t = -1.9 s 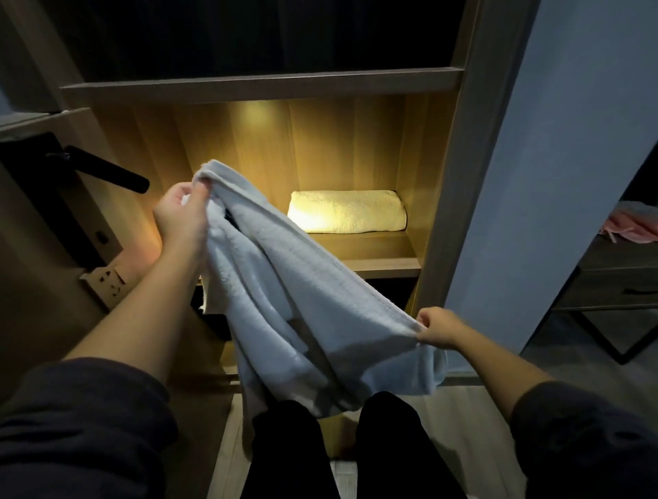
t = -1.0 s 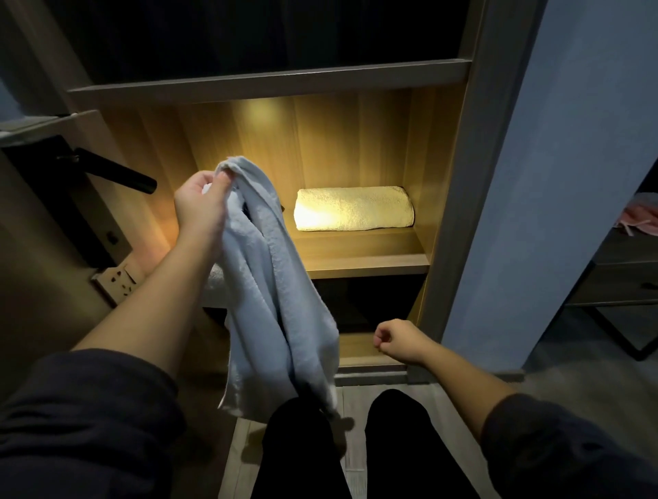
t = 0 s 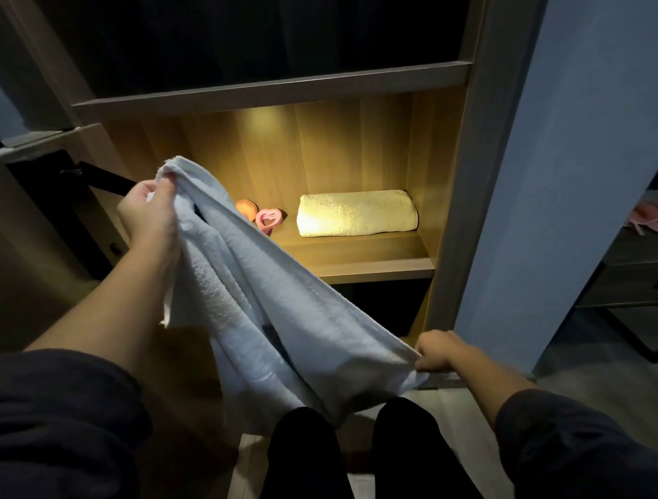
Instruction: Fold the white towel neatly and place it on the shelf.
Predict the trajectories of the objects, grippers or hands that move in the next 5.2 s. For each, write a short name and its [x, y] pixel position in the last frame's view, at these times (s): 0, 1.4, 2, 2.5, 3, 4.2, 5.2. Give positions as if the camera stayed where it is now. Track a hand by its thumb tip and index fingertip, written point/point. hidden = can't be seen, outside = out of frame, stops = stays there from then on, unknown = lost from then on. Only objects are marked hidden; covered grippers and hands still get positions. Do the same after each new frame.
white towel: [276, 314] [317, 318] [312, 323] [320, 327] [330, 322] [334, 328] [339, 329]
left hand: [168, 169]/[174, 188] [221, 183]/[226, 198] [314, 207]/[308, 222] [330, 223]/[320, 236] [194, 191]/[191, 226] [233, 192]/[244, 217] [311, 247]/[336, 226]
right hand: [416, 365]/[426, 367] [487, 387]/[490, 386] [349, 250]/[346, 234] [340, 216]/[340, 228] [464, 181]/[457, 187] [396, 174]/[386, 184] [342, 212]/[337, 222]

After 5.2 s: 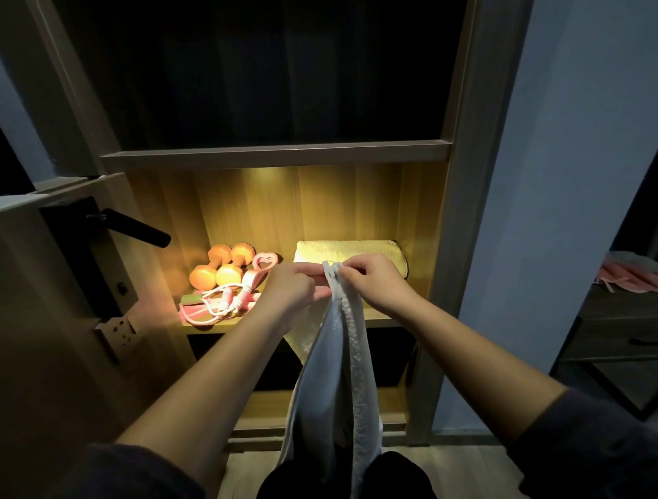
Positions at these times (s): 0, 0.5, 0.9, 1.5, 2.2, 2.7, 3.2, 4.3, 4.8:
white towel: [333, 376] [338, 376] [337, 380] [339, 379] [329, 367] [326, 307] [338, 266] outside outside
left hand: [310, 295]/[333, 277] [331, 287]/[335, 279] [336, 287]/[336, 284] [338, 287]/[340, 289] [341, 266]/[326, 287] [318, 237]/[311, 224] [287, 194]/[283, 186] [313, 465]/[317, 463] outside/[306, 484]
right hand: [339, 264]/[334, 272] [338, 282]/[338, 279] [344, 280]/[338, 280] [348, 281]/[341, 282] [348, 275]/[340, 268] [362, 182]/[357, 183] [388, 132]/[392, 131] [411, 400]/[403, 413] [406, 451]/[409, 451]

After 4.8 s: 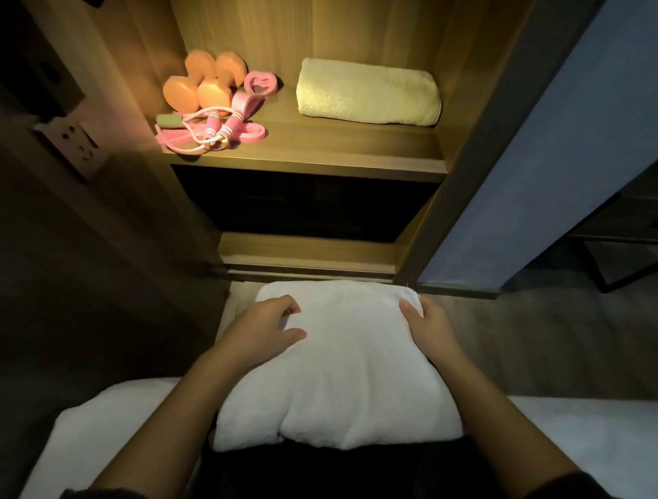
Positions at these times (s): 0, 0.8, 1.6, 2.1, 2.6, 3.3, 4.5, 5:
white towel: [339, 368] [343, 370] [338, 369] [336, 372] [342, 387] [346, 382] stops
left hand: [306, 331]/[302, 313] [282, 342]/[281, 356] [264, 362]/[270, 361] [219, 378]/[236, 377] [237, 381]/[250, 379] [258, 435]/[248, 410] [261, 389]/[255, 376] [245, 384]/[249, 386]
right hand: [402, 297]/[403, 297] [397, 299]/[403, 298] [407, 293]/[404, 286] [427, 283]/[422, 277] [424, 303]/[418, 295] [423, 308]/[421, 298] [418, 314]/[416, 305] [414, 314]/[413, 306]

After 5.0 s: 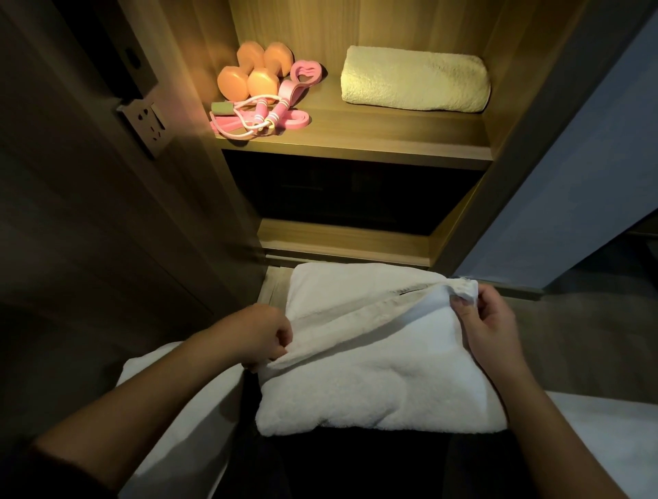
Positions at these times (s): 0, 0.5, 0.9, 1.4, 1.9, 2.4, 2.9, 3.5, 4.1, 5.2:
white towel: [378, 352] [381, 351] [391, 219] [395, 152] [403, 151] [435, 152] [438, 159] [434, 165] [443, 162] [419, 125]
left hand: [284, 349]/[287, 351] [278, 344]/[275, 351] [265, 180]/[274, 177] [258, 21]/[252, 28] [257, 56]/[255, 64] [279, 109]/[297, 91] [289, 141]/[329, 108] [311, 144]/[344, 123] [305, 173]/[314, 157] [300, 7]/[287, 15]
right hand: [453, 295]/[453, 286] [456, 295]/[454, 288] [527, 143]/[522, 138] outside outside outside outside outside outside outside

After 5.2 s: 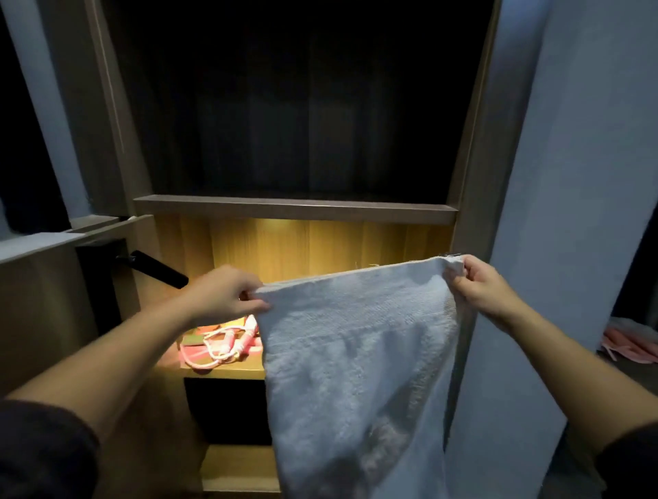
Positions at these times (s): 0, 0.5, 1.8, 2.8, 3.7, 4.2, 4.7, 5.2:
white towel: [357, 376] [320, 346] [339, 338] [338, 366] [333, 364] [343, 395] outside hidden
left hand: [271, 305]/[261, 307] [263, 243]/[255, 241] [253, 226]/[248, 225] [255, 270]/[253, 263] [253, 224]/[255, 232] [235, 271]/[246, 279] outside unknown
right hand: [438, 269]/[440, 270] [426, 275]/[425, 272] [424, 232]/[423, 231] [430, 270]/[425, 279] [421, 235]/[421, 241] [466, 277]/[463, 282] outside unknown

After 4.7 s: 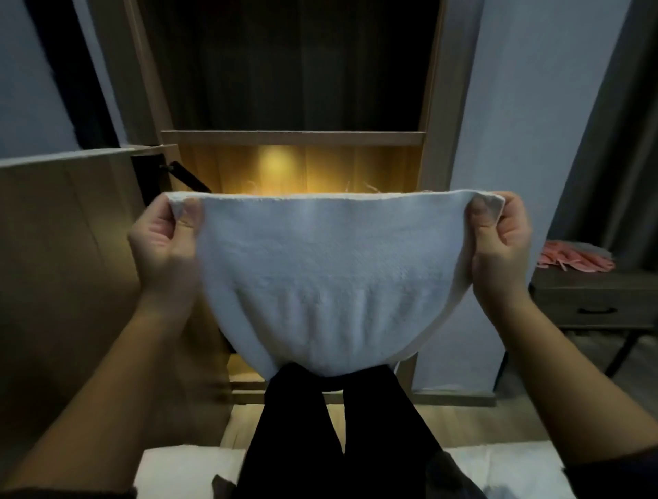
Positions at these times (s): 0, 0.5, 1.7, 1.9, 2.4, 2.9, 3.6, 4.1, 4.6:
white towel: [334, 283] [342, 308] [344, 429] [344, 422] [345, 406] [345, 411] [348, 439] [344, 406] [341, 426]
left hand: [187, 191]/[205, 200] [112, 165]/[143, 187] [274, 353]/[271, 366] [279, 356]/[276, 371] [278, 386]/[279, 404] [273, 413]/[272, 430] [286, 369]/[283, 380] [271, 343]/[276, 338] [281, 351]/[276, 367]
right hand: [478, 197]/[474, 203] [577, 172]/[567, 183] [398, 351]/[398, 362] [399, 354]/[399, 365] [411, 377]/[407, 392] [431, 404]/[423, 419] [403, 365]/[403, 382] [407, 331]/[404, 337] [392, 353]/[395, 363]

